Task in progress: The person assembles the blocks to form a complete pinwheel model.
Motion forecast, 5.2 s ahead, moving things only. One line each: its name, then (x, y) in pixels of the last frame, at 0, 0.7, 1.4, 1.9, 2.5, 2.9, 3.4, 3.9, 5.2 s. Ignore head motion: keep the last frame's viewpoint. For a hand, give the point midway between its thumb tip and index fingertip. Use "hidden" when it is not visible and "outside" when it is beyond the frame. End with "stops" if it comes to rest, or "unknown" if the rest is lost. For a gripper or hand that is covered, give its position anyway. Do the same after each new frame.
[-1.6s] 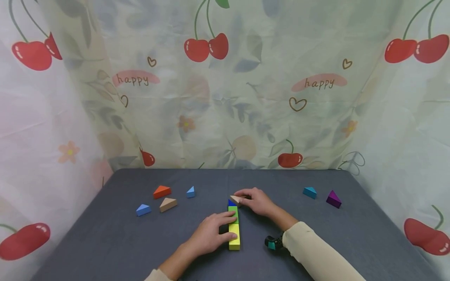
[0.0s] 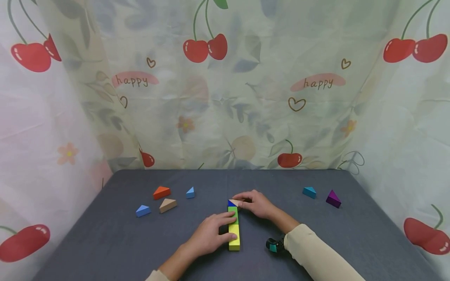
teal triangular block: (309, 192) (309, 192) (309, 192) (309, 192) (309, 192) (309, 192) (310, 192) (311, 192) (301, 195)
right hand: (235, 198) (239, 195) (261, 193) (282, 192) (294, 187) (300, 188) (304, 191) (303, 191) (296, 191)

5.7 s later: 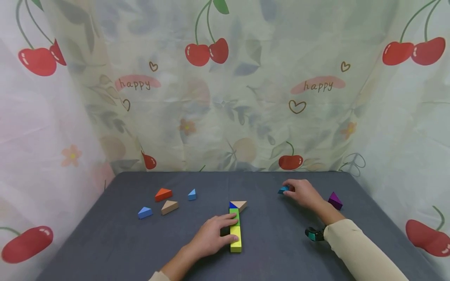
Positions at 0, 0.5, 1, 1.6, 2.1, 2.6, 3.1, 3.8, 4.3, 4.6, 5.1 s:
teal triangular block: (283, 190) (270, 185) (256, 183) (243, 189) (237, 193) (236, 195) (234, 198) stops
right hand: (281, 187) (268, 183) (256, 182) (243, 187) (238, 192) stops

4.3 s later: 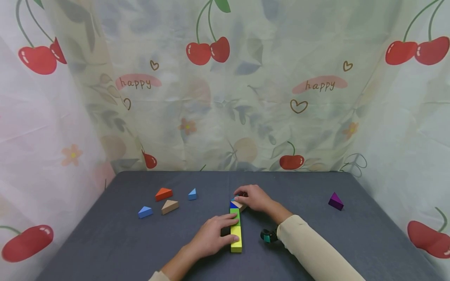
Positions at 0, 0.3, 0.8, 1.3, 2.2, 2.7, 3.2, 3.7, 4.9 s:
purple triangular block: (335, 201) (335, 201) (335, 201) (335, 201) (335, 201) (335, 201) (335, 201) (336, 198) (321, 193)
right hand: (234, 194) (234, 194) (236, 192) (249, 187) (290, 184) (310, 183) (323, 187) (329, 194) (315, 192)

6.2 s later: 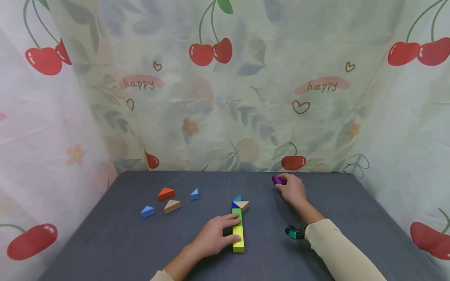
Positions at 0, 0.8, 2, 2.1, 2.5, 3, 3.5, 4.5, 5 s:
purple triangular block: (278, 180) (257, 179) (243, 188) (243, 188) (242, 189) (240, 189) (237, 191) stops
right hand: (276, 179) (256, 177) (243, 185) (244, 184) (247, 182) (243, 183) (238, 186) (237, 190) (237, 190)

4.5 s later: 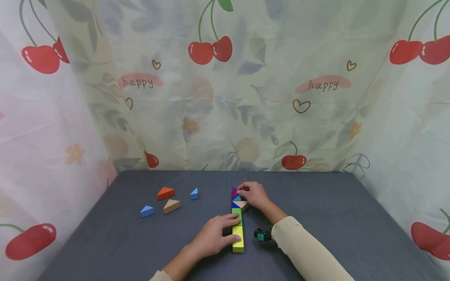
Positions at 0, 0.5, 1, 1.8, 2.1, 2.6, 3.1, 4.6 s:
right hand: (237, 189) (237, 190) (237, 190) (238, 189) (241, 187) (246, 194) (247, 207) (236, 220)

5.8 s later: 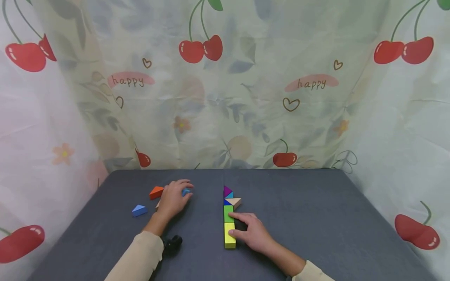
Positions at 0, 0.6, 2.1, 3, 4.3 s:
small light blue triangular block: (186, 191) (184, 189) (189, 189) (194, 190) (195, 190)

